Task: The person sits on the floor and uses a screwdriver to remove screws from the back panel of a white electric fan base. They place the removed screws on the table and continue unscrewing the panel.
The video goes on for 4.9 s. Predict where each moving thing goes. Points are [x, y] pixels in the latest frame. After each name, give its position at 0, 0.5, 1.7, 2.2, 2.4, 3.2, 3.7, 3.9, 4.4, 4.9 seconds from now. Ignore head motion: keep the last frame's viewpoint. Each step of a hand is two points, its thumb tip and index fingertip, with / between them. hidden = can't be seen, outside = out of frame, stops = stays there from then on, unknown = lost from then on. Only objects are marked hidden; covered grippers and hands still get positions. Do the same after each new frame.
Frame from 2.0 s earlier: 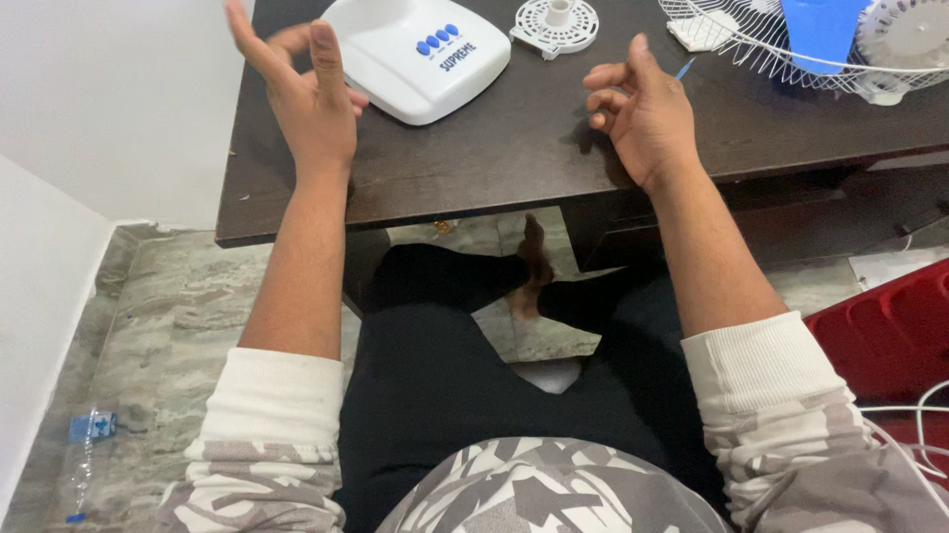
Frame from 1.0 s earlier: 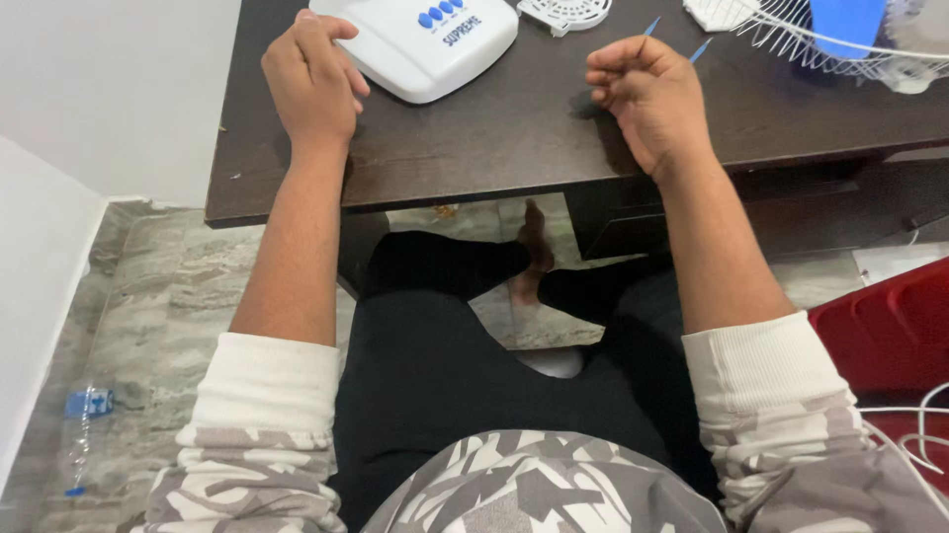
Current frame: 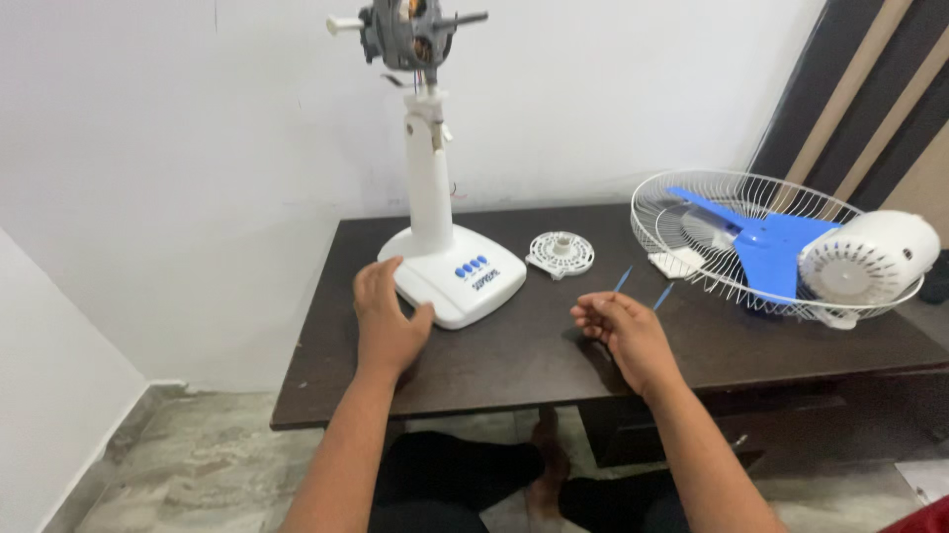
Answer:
white fan stand with base and exposed motor: [432, 219] [432, 219] [432, 219] [432, 219] [424, 228] [423, 254] [425, 281] [424, 283] [432, 272] [421, 250]
thin blue screwdriver: [621, 281] [621, 281] [575, 307] [562, 303] [559, 324] [571, 324] [568, 327] [565, 324] [581, 324] [571, 320]
left hand: [428, 305]/[400, 262] [458, 319]/[435, 277] [452, 310]/[398, 255] [465, 333]/[437, 272] [470, 332]/[428, 266] [488, 405]/[443, 307] [471, 433]/[452, 338] [470, 429]/[453, 340] [480, 392]/[465, 318] [426, 285]/[411, 264]
right hand: [601, 300]/[583, 302] [584, 300]/[602, 278] [559, 324]/[570, 315] [576, 318]/[552, 311] [566, 325]/[555, 313] [560, 322]/[562, 317] [562, 328]/[563, 320] [559, 327]/[560, 319] [564, 322]/[568, 317] [564, 322]/[569, 316]

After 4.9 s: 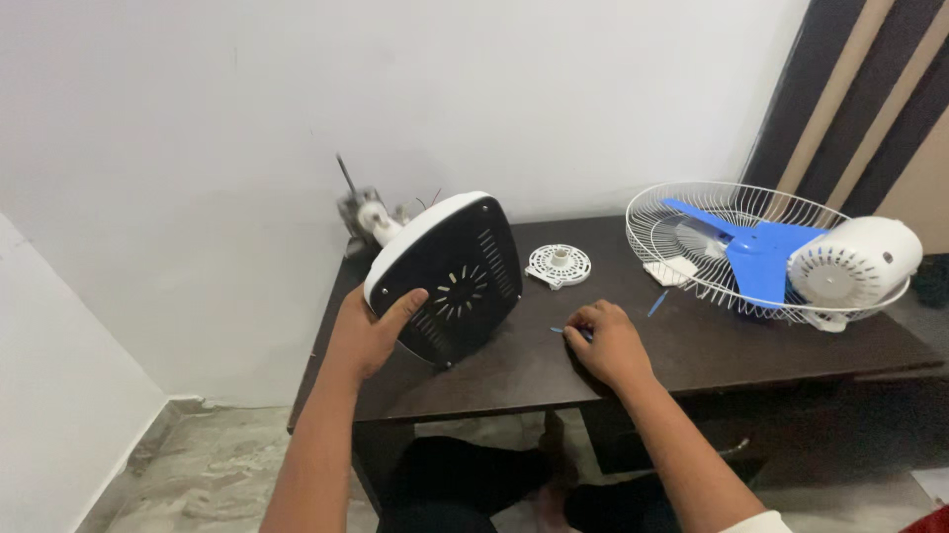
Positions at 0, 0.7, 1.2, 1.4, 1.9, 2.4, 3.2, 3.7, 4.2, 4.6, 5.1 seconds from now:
white fan stand with base and exposed motor: [430, 264] [461, 259] [460, 258] [461, 259] [521, 240] [502, 247] [496, 268] [495, 274] [502, 277] stops
thin blue screwdriver: [575, 332] [568, 332] [572, 326] [573, 323] [579, 317] [579, 313] [546, 360] [488, 411] stops
left hand: [431, 299]/[417, 279] [440, 295]/[435, 286] [439, 310]/[437, 301] [432, 298]/[412, 266] [534, 203]/[498, 168] [529, 215]/[489, 209] [464, 345]/[466, 336] [465, 351]/[468, 345] [474, 353]/[473, 358] [454, 353]/[467, 354] [451, 357]/[471, 352]
right hand: [568, 333]/[574, 328] [565, 334]/[569, 330] [576, 319]/[583, 318] [577, 324]/[577, 315] [578, 319]/[575, 308] [582, 314]/[577, 305] [551, 373]/[547, 369] [485, 417]/[492, 411] stops

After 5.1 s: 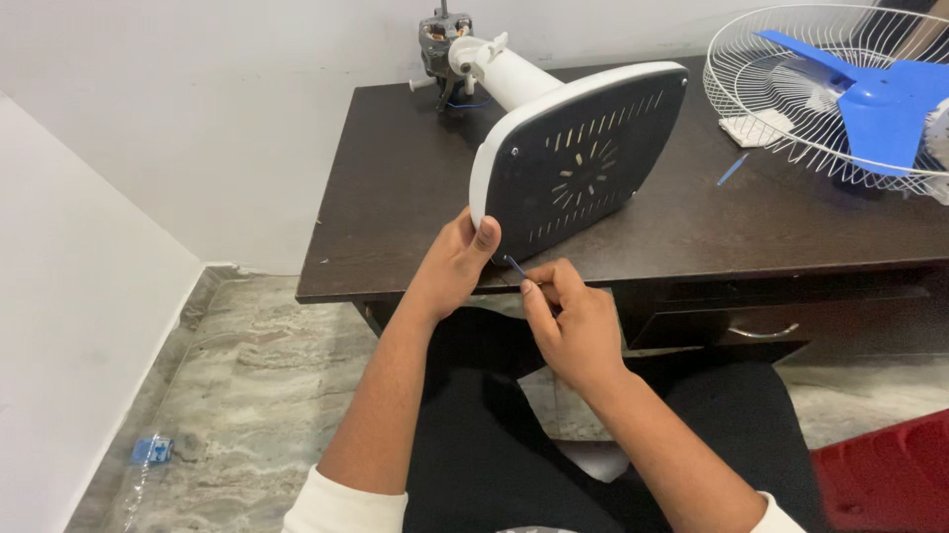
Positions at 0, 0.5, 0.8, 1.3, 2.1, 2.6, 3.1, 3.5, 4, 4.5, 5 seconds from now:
white fan stand with base and exposed motor: [555, 130] [555, 131] [555, 132] [558, 111] [558, 116] [559, 116] [557, 120] [558, 120] [560, 118] [566, 113] [579, 103]
thin blue screwdriver: [529, 278] [529, 279] [526, 274] [527, 263] [525, 267] [526, 265] [525, 266] [524, 266] [528, 263] [538, 260] [559, 255]
small silver screw: [507, 258] [507, 258] [507, 258] [507, 258] [511, 249] [510, 249] [512, 253] [512, 253] [515, 251] [524, 250] [547, 242]
left hand: [489, 220]/[509, 219] [488, 209]/[510, 214] [495, 211]/[511, 209] [501, 208]/[514, 206] [506, 210]/[511, 206] [509, 211]/[514, 210] [507, 212]/[515, 209] [509, 213]/[516, 208] [512, 213]/[516, 211] [521, 213]/[521, 206] [546, 218]/[541, 222]
right hand: [528, 285]/[535, 286] [527, 283]/[531, 281] [533, 273]/[529, 271] [543, 262]/[537, 261] [526, 284]/[532, 274] [536, 261]/[527, 270] [527, 270]/[528, 272] [535, 264]/[523, 273] [531, 265]/[528, 272] [547, 262]/[540, 260] [570, 256]/[561, 262]

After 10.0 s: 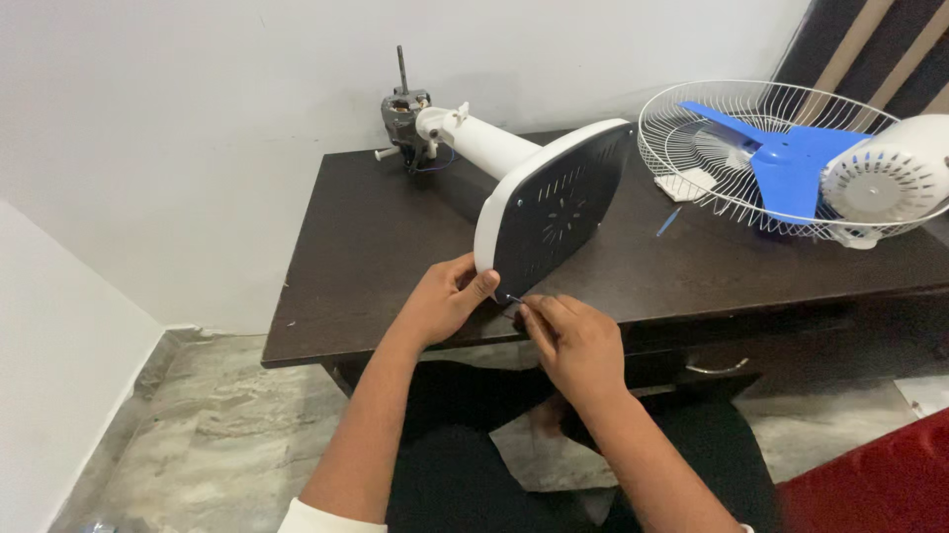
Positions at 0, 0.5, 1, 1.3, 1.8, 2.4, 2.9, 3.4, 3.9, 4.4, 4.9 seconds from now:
thin blue screwdriver: [523, 303] [528, 307] [526, 303] [534, 302] [535, 310] [533, 307] [526, 304] [530, 304] [569, 309] [569, 297] [569, 284]
right hand: [525, 311]/[526, 301] [531, 314]/[529, 304] [520, 316]/[522, 301] [531, 301]/[532, 295] [526, 313]/[527, 301] [525, 304]/[537, 318] [529, 315]/[527, 304] [528, 309]/[532, 302] [565, 312]/[557, 299] [510, 299]/[527, 295] [507, 301]/[516, 298]

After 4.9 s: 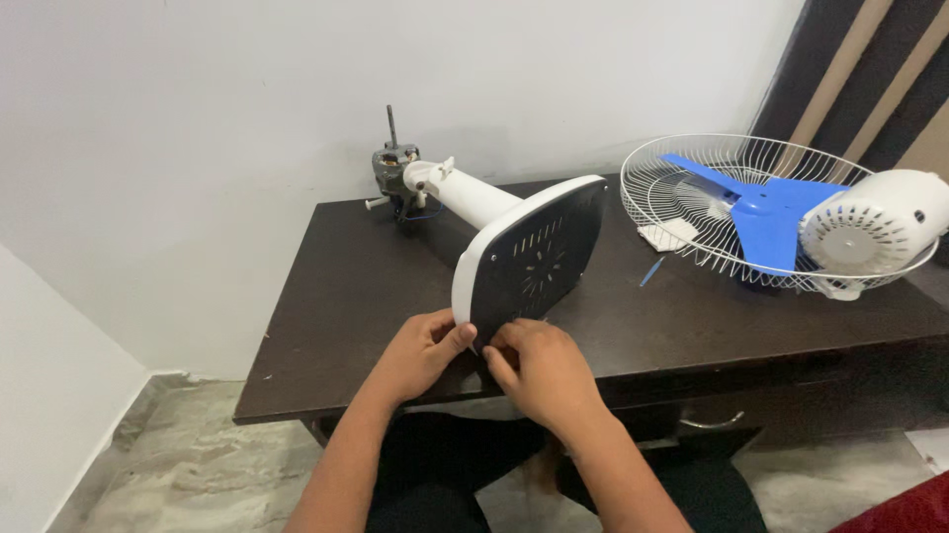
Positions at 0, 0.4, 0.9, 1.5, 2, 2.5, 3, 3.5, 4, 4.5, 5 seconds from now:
white fan stand with base and exposed motor: [507, 222] [513, 221] [517, 221] [521, 233] [516, 226] [513, 226] [514, 226] [514, 227] [462, 223] [428, 219] [397, 254]
thin blue screwdriver: [542, 343] [538, 334] [538, 334] [538, 334] [538, 334] [538, 334] [538, 334] [538, 334] [538, 334] [538, 334] [517, 345]
small silver screw: hidden hidden [499, 348] [642, 321] [677, 302] [710, 285] stops
left hand: [477, 325]/[481, 334] [478, 323]/[484, 323] [483, 333]/[486, 324] [493, 353]/[488, 346] [491, 344]/[485, 339] [492, 345]/[481, 340] [491, 346]/[476, 345] [491, 351]/[478, 339] [416, 289]/[407, 261] [380, 207]/[370, 165] [349, 237]/[348, 182]
right hand: [488, 355]/[497, 351] [495, 355]/[503, 350] [498, 356]/[510, 352] [641, 327]/[640, 324] [722, 294]/[721, 292] [730, 300]/[730, 270] [679, 344]/[718, 306] [669, 339]/[712, 300] [673, 339]/[695, 307] [609, 379]/[616, 347] [520, 395]/[502, 357]

